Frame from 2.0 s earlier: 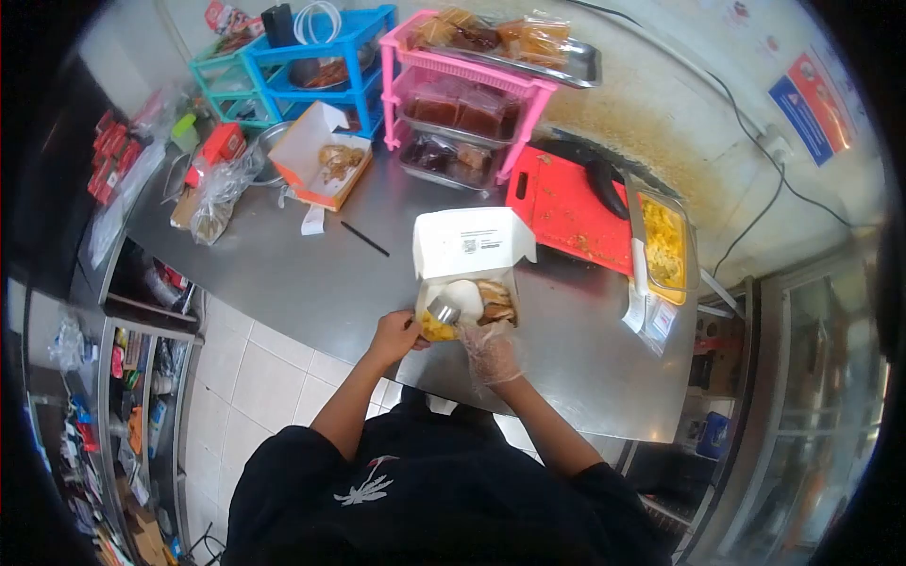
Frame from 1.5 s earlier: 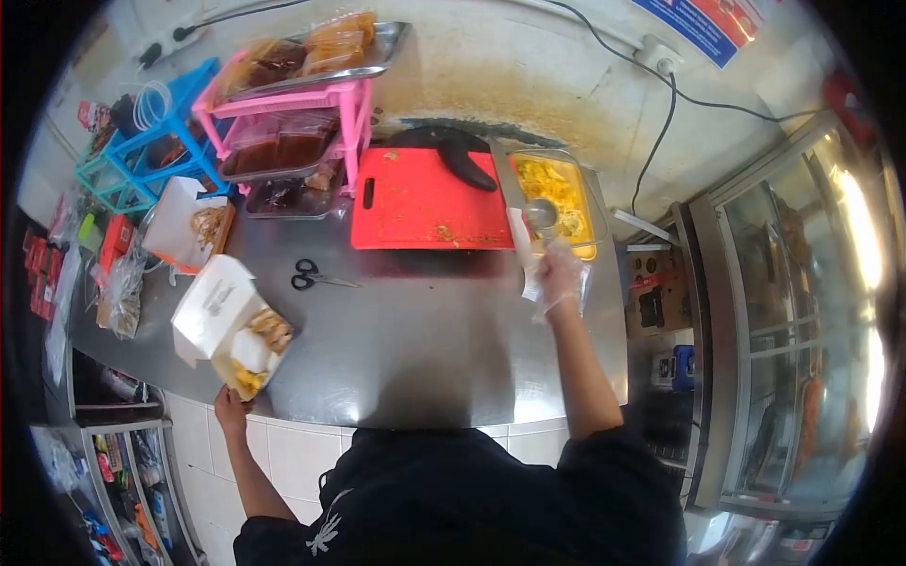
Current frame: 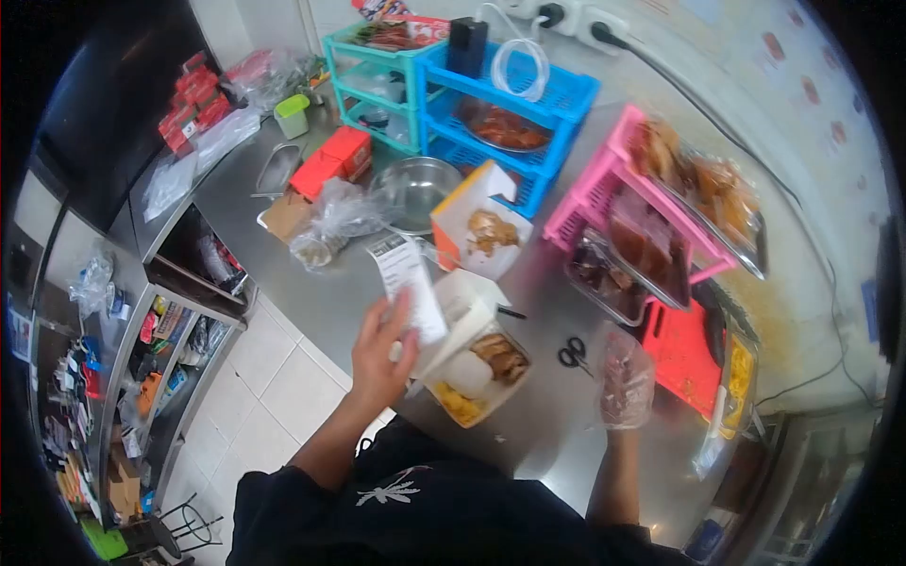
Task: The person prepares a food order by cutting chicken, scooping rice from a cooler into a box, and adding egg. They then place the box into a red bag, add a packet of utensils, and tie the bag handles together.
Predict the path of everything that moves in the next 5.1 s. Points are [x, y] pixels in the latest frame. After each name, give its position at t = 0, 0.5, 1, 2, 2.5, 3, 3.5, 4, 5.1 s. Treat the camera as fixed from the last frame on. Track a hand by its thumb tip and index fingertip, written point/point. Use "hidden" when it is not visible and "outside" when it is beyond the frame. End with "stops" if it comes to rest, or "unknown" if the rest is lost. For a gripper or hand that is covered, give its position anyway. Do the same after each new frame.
white paper order slip: [409, 287] [342, 286] [348, 284] [348, 287] [325, 292] [301, 244] [279, 234] [221, 211] [204, 179]
orange sauce pouch: hidden hidden hidden [713, 174] [726, 194] [630, 255] [486, 343] stops
small orange sauce sachet: hidden hidden hidden hidden hidden [526, 284] [530, 303] hidden hidden
left hand: [412, 336]/[409, 296] [345, 309]/[336, 280] [347, 301]/[337, 273] [349, 306]/[337, 278] [330, 308]/[321, 289] [289, 253]/[294, 240] [264, 238]/[272, 229] [219, 219]/[220, 206] [219, 186]/[209, 179]
right hand: [612, 357]/[614, 336] [397, 129]/[404, 120] [653, 51]/[676, 63] [724, 195]/[735, 201] [756, 184]/[758, 168] [675, 243]/[678, 223] [546, 313]/[547, 324] [611, 268]/[619, 263] [266, 80]/[271, 72]

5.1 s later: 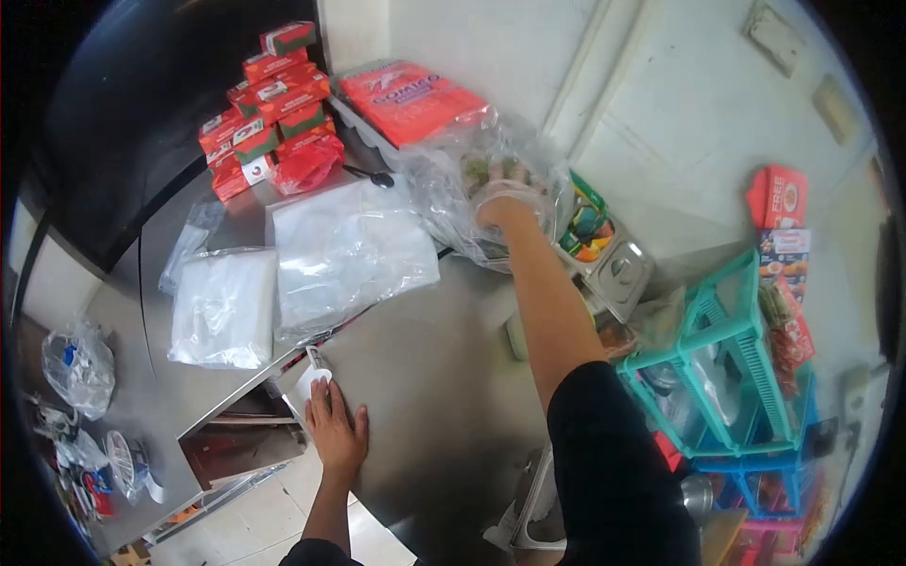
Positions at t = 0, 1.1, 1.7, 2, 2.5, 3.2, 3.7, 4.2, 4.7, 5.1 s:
white paper order slip: [314, 376] [312, 388] [356, 453] outside outside outside outside outside outside outside
small green condiment sachet: [495, 173] [636, 388] [700, 412] [772, 558] outside stops
left hand: [361, 413]/[330, 386] [361, 410]/[334, 387] [372, 481]/[350, 456] outside unknown
right hand: [489, 189]/[499, 170] [649, 419]/[653, 402] [709, 430]/[707, 429] unknown

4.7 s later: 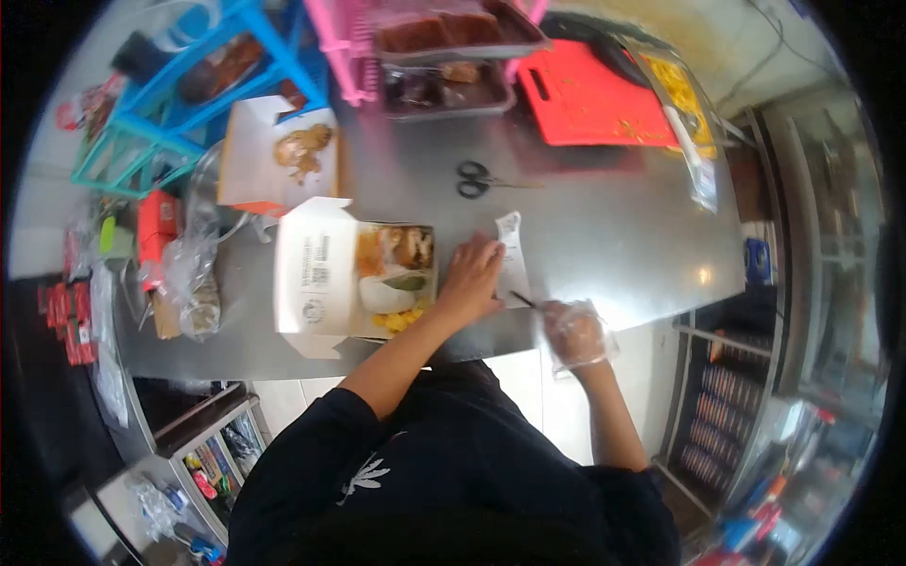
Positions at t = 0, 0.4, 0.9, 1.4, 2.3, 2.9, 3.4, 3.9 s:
orange takeaway box with white inside: [368, 277] [368, 277] [363, 279] [281, 329] [273, 333] [282, 329] [285, 340] hidden
white paper order slip: [511, 260] [274, 306] [279, 345] [288, 368] [288, 368] [288, 368] hidden hidden
black pen: [527, 301] [546, 284] [569, 262] [569, 262] [569, 262] [569, 262] [569, 262] hidden
left hand: [498, 299]/[499, 244] [280, 352]/[247, 312] [275, 368]/[256, 340] [269, 360]/[242, 323] [220, 345]/[214, 329] [253, 312]/[245, 303] [254, 320]/[241, 307] [275, 557]/[270, 553]
right hand: [553, 311]/[552, 310] [475, 275]/[476, 251] [273, 311]/[293, 300] [265, 395]/[229, 376] [306, 342]/[325, 319] [302, 301]/[307, 292] [436, 343]/[433, 314] [316, 449]/[312, 437]

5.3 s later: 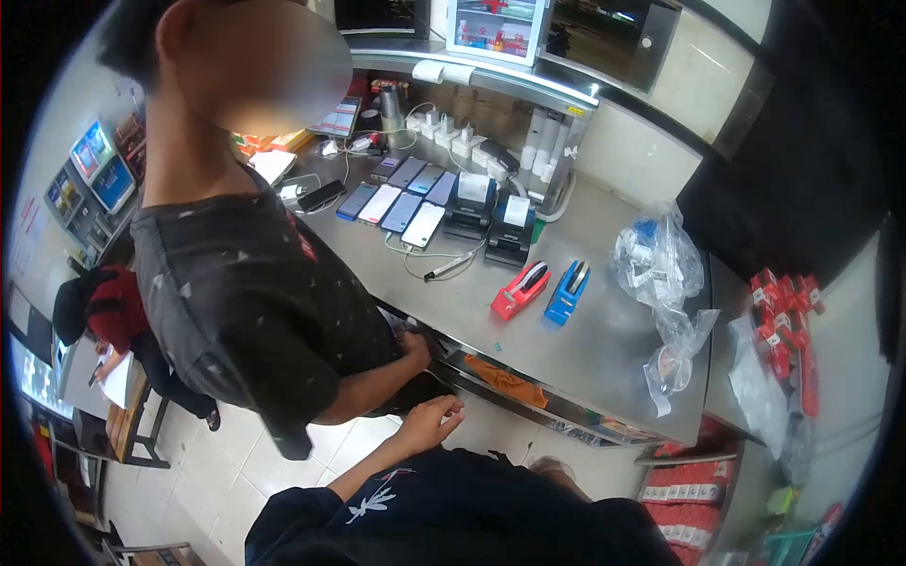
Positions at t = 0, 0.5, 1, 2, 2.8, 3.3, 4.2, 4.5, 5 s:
long white paper order slip: [517, 211] hidden hidden [554, 259] [665, 520] hidden hidden hidden hidden
left hand: [463, 416]/[459, 407] [538, 301]/[539, 293] [574, 233]/[568, 229] [548, 251]/[543, 244] [668, 517]/[700, 492] unknown
right hand: [531, 465]/[533, 467] [533, 448]/[535, 462] [576, 415]/[577, 427] [603, 424]/[606, 434] [650, 542]/[688, 532] unknown

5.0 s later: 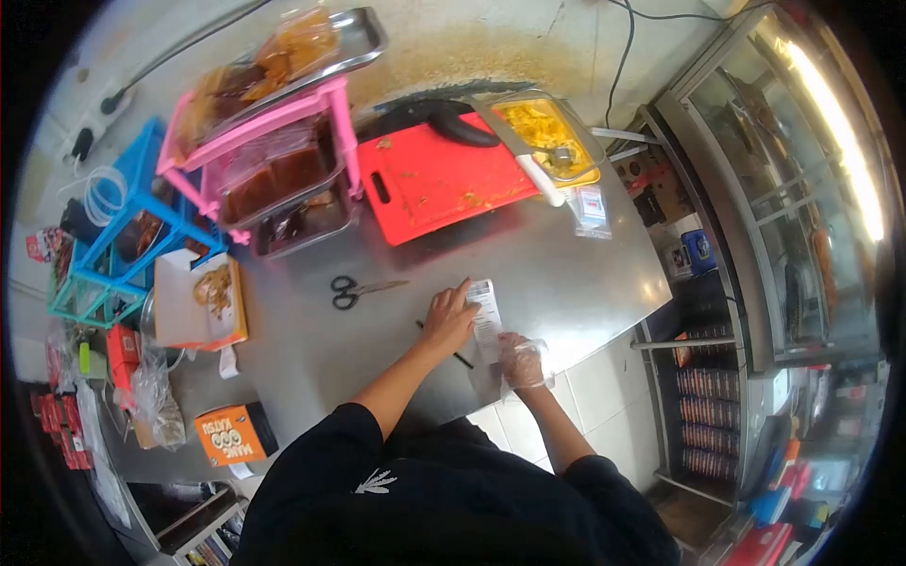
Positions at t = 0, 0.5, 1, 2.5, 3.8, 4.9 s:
long white paper order slip: [486, 320] [556, 233] [567, 227] [566, 205] [566, 205] hidden
left hand: [472, 319]/[477, 300] [548, 232]/[541, 208] [559, 230]/[550, 206] [515, 301]/[511, 273] [443, 221]/[435, 191] outside
right hand: [502, 350]/[502, 336] [568, 340]/[578, 329] [575, 332]/[587, 326] [509, 253]/[513, 214] [564, 213]/[568, 193] [374, 533]/[373, 528]

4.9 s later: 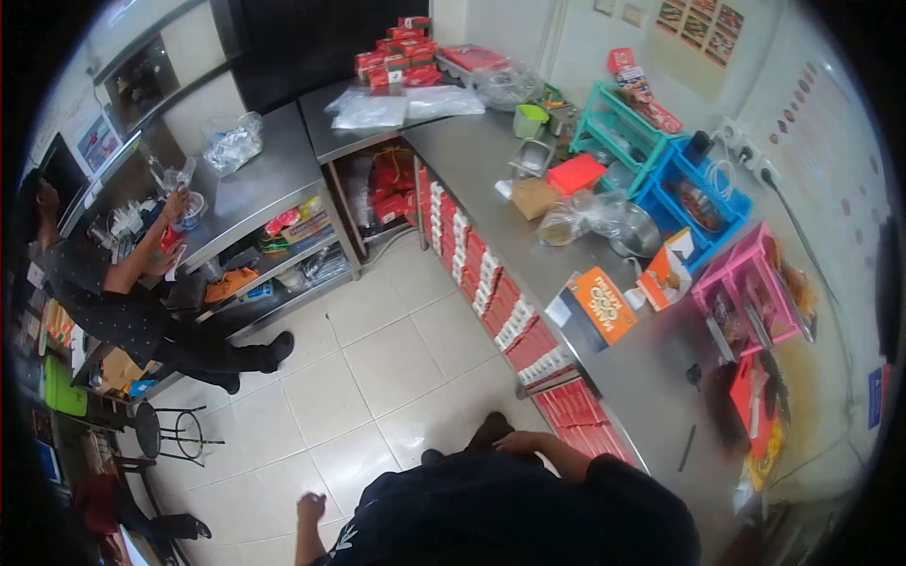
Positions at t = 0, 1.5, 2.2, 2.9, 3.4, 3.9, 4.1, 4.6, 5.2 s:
red carrier bag: [473, 58] [473, 58] [477, 55] [474, 64] [475, 59] [474, 55] [480, 46] [471, 76] [433, 95]
left hand: [328, 495]/[318, 497] [463, 64]/[463, 66] [479, 53]/[481, 56] [480, 74]/[477, 70] [480, 66]/[477, 67] [479, 59]/[476, 61] [474, 31]/[474, 32] [447, 73]/[443, 72] [422, 93]/[423, 91]
right hand: [501, 450]/[497, 446] [499, 136]/[513, 129] [499, 119]/[511, 116] [494, 130]/[506, 130] [488, 132]/[501, 132] [486, 135]/[498, 136] [489, 126]/[496, 129] [472, 83]/[477, 84] [455, 111]/[472, 101]

